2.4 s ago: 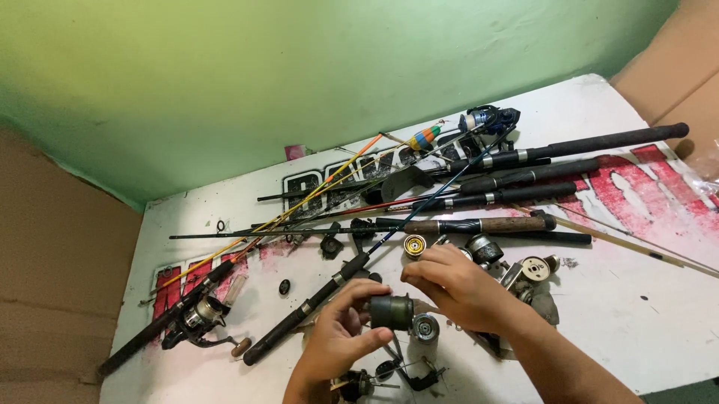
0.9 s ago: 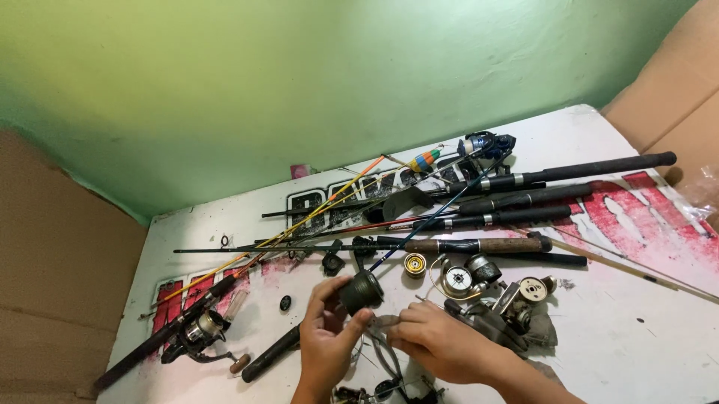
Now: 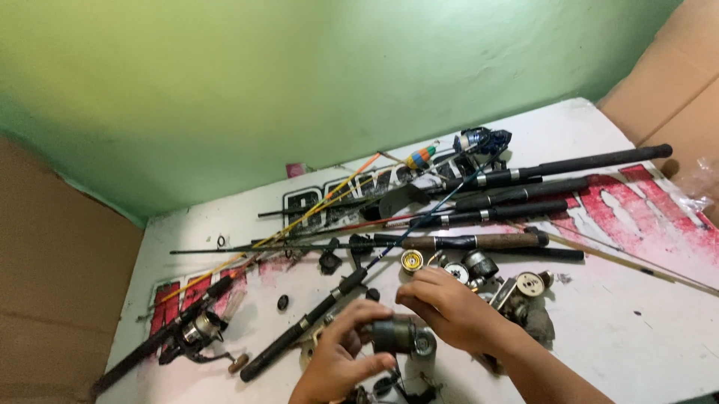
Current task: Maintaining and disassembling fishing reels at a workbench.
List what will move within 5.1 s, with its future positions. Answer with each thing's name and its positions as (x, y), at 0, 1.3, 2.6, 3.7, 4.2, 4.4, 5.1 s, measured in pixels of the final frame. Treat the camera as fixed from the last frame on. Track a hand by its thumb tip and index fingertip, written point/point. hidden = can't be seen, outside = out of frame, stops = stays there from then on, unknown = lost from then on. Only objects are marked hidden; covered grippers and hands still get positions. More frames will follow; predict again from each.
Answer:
dark reel spool: (393, 336) (376, 311) (384, 315) (318, 263) (365, 317) (344, 279) (360, 286)
left hand: (393, 363)/(390, 319) (381, 338)/(370, 292) (383, 344)/(377, 295) (322, 281)/(303, 250) (363, 344)/(359, 293) (354, 299)/(331, 264) (371, 307)/(354, 276)
right hand: (406, 303)/(401, 300) (408, 315)/(403, 314) (403, 293)/(399, 295) (395, 313)/(388, 317) (404, 296)/(394, 295) (392, 333)/(386, 331) (398, 332)/(389, 329)

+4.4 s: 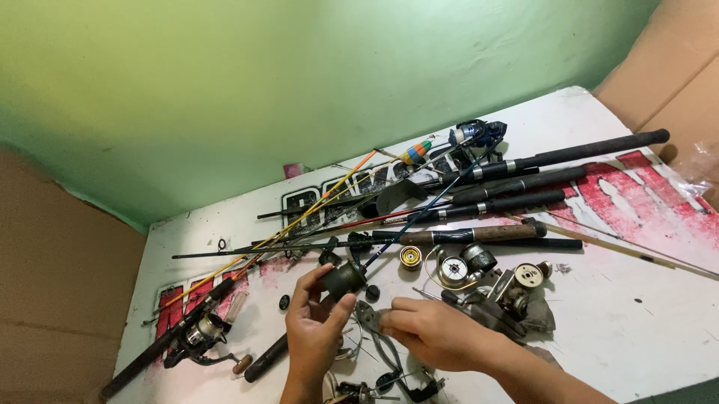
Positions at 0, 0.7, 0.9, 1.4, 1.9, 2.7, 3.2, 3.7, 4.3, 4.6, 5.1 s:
dark reel spool: (343, 281) (358, 288) (392, 330) (346, 279) (361, 301) (344, 275) (357, 299) (394, 329) (391, 332) (345, 284) (392, 329)
left hand: (353, 300)/(330, 266) (370, 308)/(352, 278) (392, 353)/(392, 309) (355, 297)/(334, 266) (359, 321)/(355, 283) (354, 293)/(333, 261) (353, 315)/(351, 281) (392, 352)/(393, 307) (386, 357)/(389, 313) (347, 301)/(334, 270) (390, 348)/(388, 310)
right hand: (391, 334)/(386, 332) (397, 332)/(388, 329) (406, 296)/(398, 292) (393, 334)/(389, 335) (396, 315)/(388, 313) (392, 327)/(384, 329) (400, 299)/(391, 300) (412, 286)/(405, 285) (409, 300)/(403, 298) (400, 335)/(397, 339) (406, 317)/(402, 317)

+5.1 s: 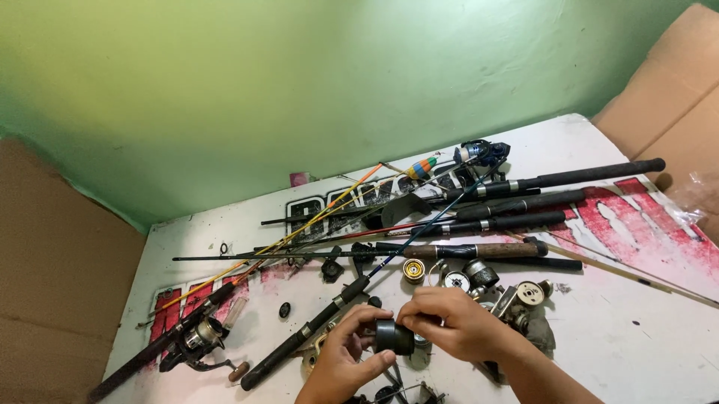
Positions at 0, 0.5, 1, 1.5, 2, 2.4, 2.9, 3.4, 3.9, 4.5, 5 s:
dark reel spool: (394, 337) (396, 353) (377, 358) (368, 319) (396, 329) (416, 330) (422, 315) stops
gold and silver spinning reel: (313, 351) (313, 351) (313, 351) (313, 351) (313, 351) (313, 351) (313, 351) (313, 351) (324, 351) (322, 340) (302, 334)
dark reel body with bare shaft: (353, 403) (353, 403) (353, 403) (353, 403) (353, 403) (353, 403) (353, 403) (353, 403) (353, 403) outside (363, 363)
left hand: (392, 355)/(390, 318) (397, 373)/(398, 341) (383, 381)/(382, 337) (384, 335)/(366, 306) (399, 345)/(395, 314) (416, 349)/(419, 316) (362, 332)/(351, 309) (323, 356)/(301, 330) (340, 360)/(313, 339) (330, 350)/(311, 328) (302, 348)/(293, 331)
right hand: (409, 325)/(404, 325) (405, 329)/(401, 334) (402, 332)/(400, 341) (418, 324)/(395, 301) (439, 330)/(427, 316) (445, 337)/(434, 325) (446, 344)/(438, 329) (419, 363)/(410, 349) (405, 343)/(400, 340) outside/(364, 400) (367, 386)/(371, 369)

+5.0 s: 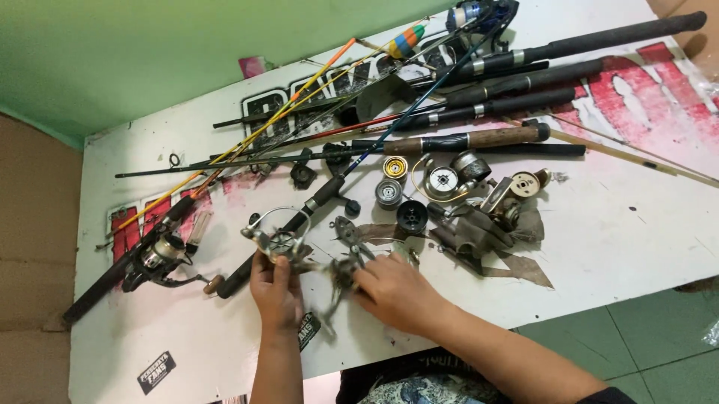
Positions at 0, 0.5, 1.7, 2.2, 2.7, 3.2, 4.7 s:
gold and silver spinning reel: (281, 246) (323, 212) (348, 215) (351, 223) (352, 227) (353, 227) (347, 205)
left hand: (281, 260)/(271, 243) (316, 224)/(317, 202) (339, 238)/(347, 206) (347, 236)/(350, 205) (344, 238)/(350, 206) (347, 239)/(348, 204) (348, 218)/(339, 188)
right hand: (351, 293)/(355, 277) (417, 205)/(424, 201) (355, 240)/(366, 205) (343, 256)/(341, 212) (351, 263)/(333, 221) (343, 264)/(337, 224) (357, 232)/(353, 188)

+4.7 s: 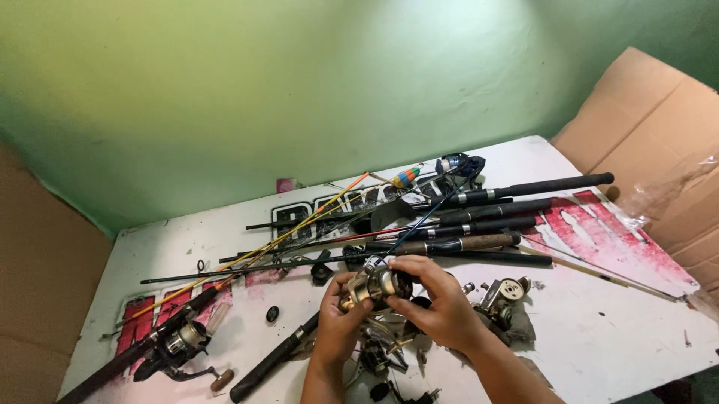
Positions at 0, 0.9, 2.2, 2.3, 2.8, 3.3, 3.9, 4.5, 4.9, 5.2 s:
gold and silver spinning reel: (374, 286) (375, 289) (376, 299) (379, 299) (380, 295) (371, 295) (372, 300) (377, 296) (373, 300) (371, 300)
left hand: (369, 304)/(359, 277) (368, 307)/(359, 280) (373, 310)/(365, 286) (373, 310)/(365, 286) (367, 309)/(361, 288) (353, 309)/(349, 289) (352, 313)/(352, 291) stops
right hand: (390, 304)/(389, 265) (392, 307)/(391, 268) (389, 317)/(382, 284) (390, 315)/(383, 284) (380, 321)/(394, 265) (365, 315)/(375, 272) (365, 315)/(378, 271) (368, 311)/(380, 270) (363, 317)/(375, 271) (364, 318)/(373, 275)

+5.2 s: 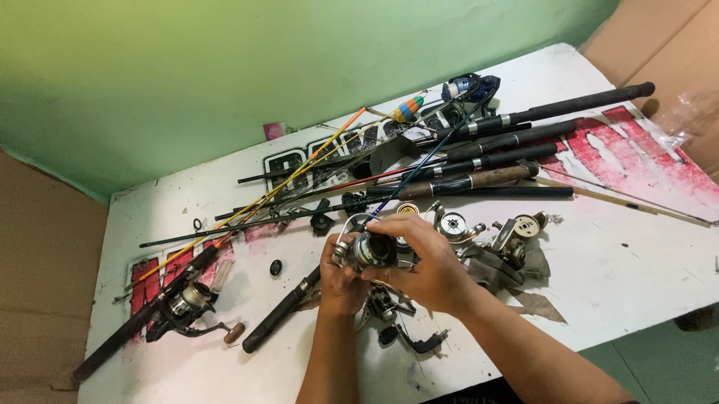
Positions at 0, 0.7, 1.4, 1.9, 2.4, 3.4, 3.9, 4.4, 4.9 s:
gold and silver spinning reel: (370, 250) (367, 254) (367, 263) (368, 265) (365, 266) (369, 259) (378, 243) (382, 237) (382, 244)
left hand: (350, 268)/(352, 242) (348, 271)/(348, 243) (350, 282)/(348, 247) (349, 281)/(349, 249) (338, 263)/(355, 240) (337, 260)/(354, 239) (355, 254)/(350, 234) (391, 267)/(365, 222) (385, 270)/(361, 224)
right hand: (362, 271)/(368, 225) (371, 281)/(366, 227) (362, 288)/(361, 239) (363, 283)/(368, 235) (368, 286)/(351, 241) (373, 279)/(356, 234) (384, 261)/(377, 214) (385, 250)/(391, 207) (383, 260)/(387, 222)

